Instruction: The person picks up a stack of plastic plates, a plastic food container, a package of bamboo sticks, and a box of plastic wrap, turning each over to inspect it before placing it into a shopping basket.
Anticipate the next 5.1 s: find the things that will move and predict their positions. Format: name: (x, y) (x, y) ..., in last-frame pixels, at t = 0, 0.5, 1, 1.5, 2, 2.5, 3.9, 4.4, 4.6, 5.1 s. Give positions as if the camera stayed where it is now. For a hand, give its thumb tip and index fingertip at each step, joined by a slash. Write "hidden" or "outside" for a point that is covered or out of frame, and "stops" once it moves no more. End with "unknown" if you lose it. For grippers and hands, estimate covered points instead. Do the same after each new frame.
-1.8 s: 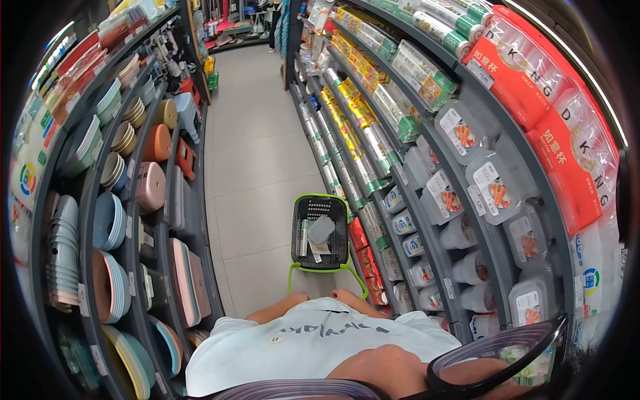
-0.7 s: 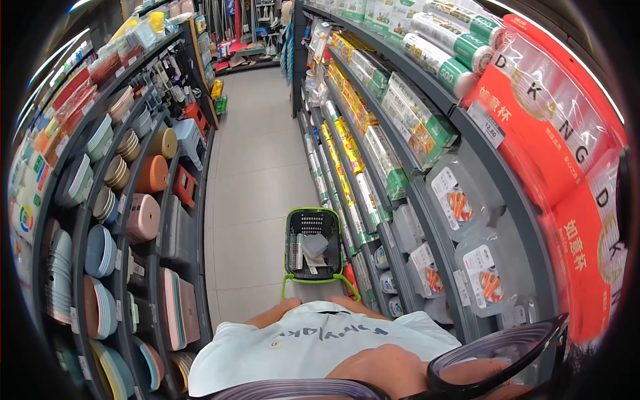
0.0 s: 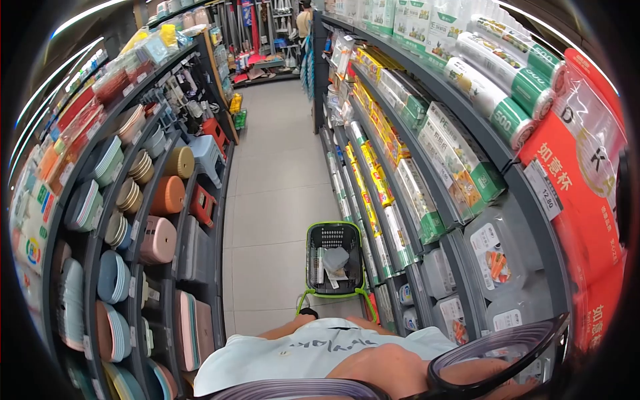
black shopping basket with green handle: (334, 259) (313, 227) (307, 215) (313, 198) (321, 181) (325, 172) (302, 140) (305, 128) (308, 123) (312, 115)
left hand: (314, 326)/(312, 324) (294, 294)/(294, 293) (286, 276)/(279, 276) (296, 252)/(290, 254) (311, 236)/(306, 239) (320, 224)/(314, 228) (291, 180)/(286, 184) (296, 167)/(289, 172) (299, 160)/(294, 166) (310, 149)/(304, 155)
right hand: (327, 310)/(327, 307) (315, 287)/(318, 286) unknown

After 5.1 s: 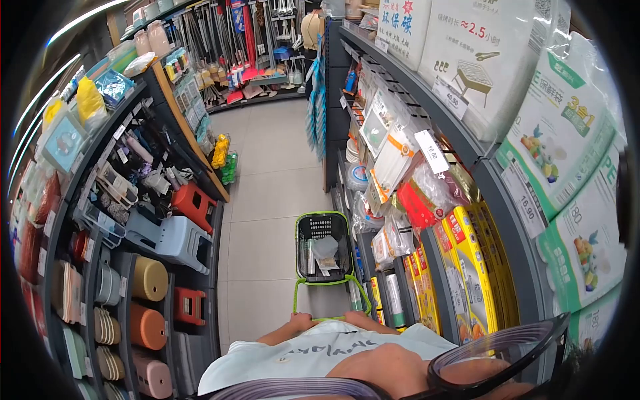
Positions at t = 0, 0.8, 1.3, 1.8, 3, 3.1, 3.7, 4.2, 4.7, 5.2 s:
black shopping basket with green handle: (323, 247) (294, 210) (276, 192) (278, 179) (306, 139) (306, 137) (300, 131) (300, 119) (309, 138) (314, 142)
package of bamboo sticks: hidden (397, 224) (397, 224) (397, 224) (397, 224) (397, 224) (397, 224) (397, 224) (397, 224) (380, 214)
left hand: (320, 323)/(310, 323) (291, 296)/(291, 295) (285, 273)/(281, 272) (282, 266)/(277, 266) (300, 234)/(297, 235) (299, 232)/(296, 234) (282, 212)/(283, 214) (293, 186)/(287, 192) (287, 192)/(285, 197) (288, 195)/(286, 199)
right hand: (339, 322)/(347, 321) (321, 297)/(323, 295) (297, 269)/(310, 271) (299, 263)/(309, 265) (324, 223)/(324, 224) (324, 223)/(324, 225) (311, 216)/(314, 217) (315, 181)/(320, 189) (357, 171)/(357, 176) (372, 187)/(382, 194)

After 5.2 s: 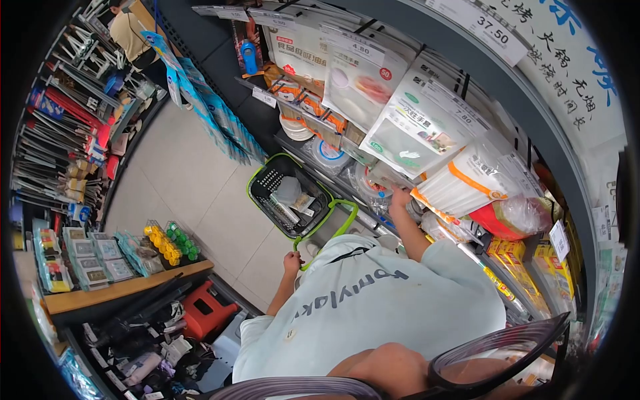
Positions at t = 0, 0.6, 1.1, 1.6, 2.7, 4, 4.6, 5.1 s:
black shopping basket with green handle: (291, 197) (261, 204) stops
package of bamboo sticks: (388, 180) (372, 185) (352, 204) (311, 204) (297, 163) (284, 145) (247, 179) (256, 181)
left hand: (298, 251)/(300, 256) (322, 220)/(321, 220) (336, 202)/(327, 200) (292, 210)/(299, 213) (286, 221)/(284, 209) (284, 228)/(274, 211) (293, 233)/(269, 205) (258, 228)/(259, 214)
right hand: (391, 184)/(404, 181) (385, 187)/(390, 181) (375, 204)/(369, 197) (334, 215)/(319, 210) (320, 172)/(307, 170) (312, 196)/(303, 196) (292, 242)/(275, 224) (286, 221)/(282, 185)

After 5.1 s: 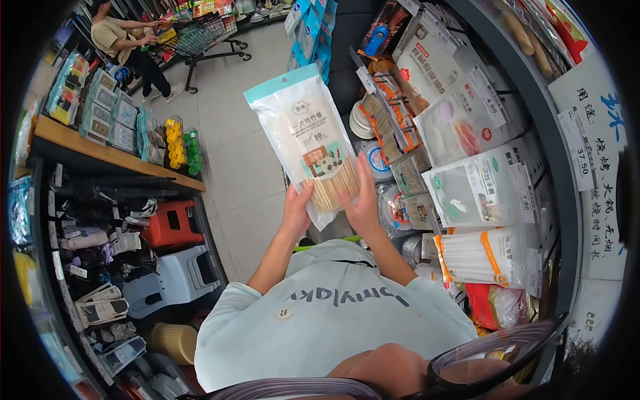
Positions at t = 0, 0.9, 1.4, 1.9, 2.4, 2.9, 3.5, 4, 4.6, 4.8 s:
black shopping basket with green handle: (290, 186) (293, 166) (293, 159) (292, 162) (304, 182) (327, 220) (341, 252) (329, 281) (319, 318) (320, 321)
package of bamboo sticks: (305, 143) (340, 223) (329, 218) (314, 206) (314, 206) (314, 206) hidden hidden hidden hidden
left hand: (308, 182)/(313, 170) (304, 251)/(297, 251) (300, 255)/(297, 259) (303, 256)/(299, 261) (309, 266)/(303, 269) (335, 295)/(326, 291) (339, 313)/(331, 309) (327, 333)/(318, 328) (323, 354)/(315, 349) (326, 359)/(317, 355)
right hand: (339, 192)/(357, 160) (330, 222)/(331, 219) (320, 207)/(319, 208) (316, 213)/(315, 212) (328, 261)/(334, 261) (353, 290)/(357, 283) (364, 310)/(365, 304) (349, 326)/(350, 322) (346, 347)/(345, 341) (347, 350)/(348, 345)

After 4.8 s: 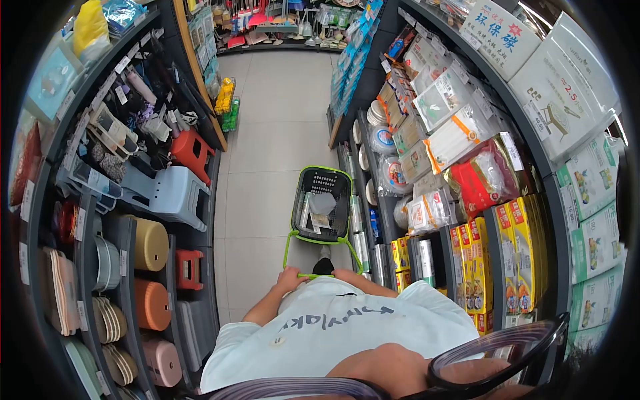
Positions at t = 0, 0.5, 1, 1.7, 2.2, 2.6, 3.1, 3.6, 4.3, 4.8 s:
black shopping basket with green handle: (322, 205) (333, 229) (355, 254) (353, 281) (337, 304) (334, 324) (353, 354) (367, 374) (373, 388) outside
left hand: (308, 279)/(299, 276) (322, 304)/(313, 301) (346, 335)/(342, 330) (329, 349)/(326, 345) (316, 374)/(309, 370) (313, 385)/(304, 380) (340, 397)/(332, 393) outside outside outside
right hand: (332, 280)/(333, 278) (350, 304)/(349, 301) (372, 330)/(375, 324) (361, 348)/(365, 343) (342, 373)/(343, 369) (339, 382)/(339, 379) (364, 399)/(368, 393) outside outside unknown

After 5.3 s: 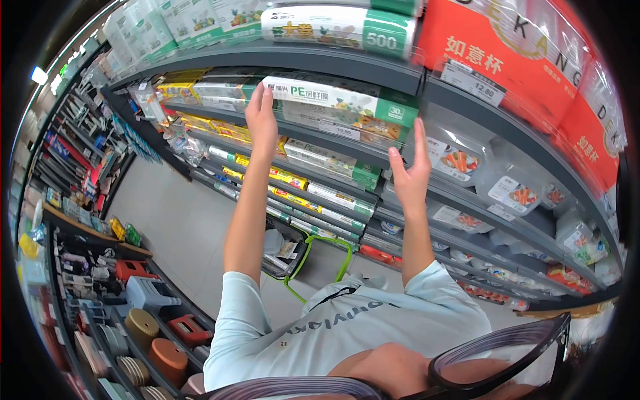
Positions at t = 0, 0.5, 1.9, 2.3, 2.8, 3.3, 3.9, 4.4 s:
black shopping basket with green handle: (282, 249) (282, 249) (282, 249) (282, 249) (282, 249) (233, 226) (223, 220) (232, 222)
white and green box of plastic wrap: (340, 100) (282, 177) (278, 198) (276, 193) (275, 192) (267, 209) (264, 238) (241, 219)
left hand: (268, 91)/(265, 84) (200, 220)/(190, 204) (200, 236)/(189, 219) (196, 226)/(201, 209) (204, 219)/(214, 207) (321, 276)/(314, 279) (287, 271)/(281, 267) (288, 268)/(290, 273)
right hand: (390, 150)/(416, 122) (353, 173)/(367, 145) (353, 163)/(344, 156) (354, 163)/(335, 150) (323, 164)/(316, 154) (287, 183)/(285, 184) (261, 223)/(266, 221) (238, 214)/(241, 210)

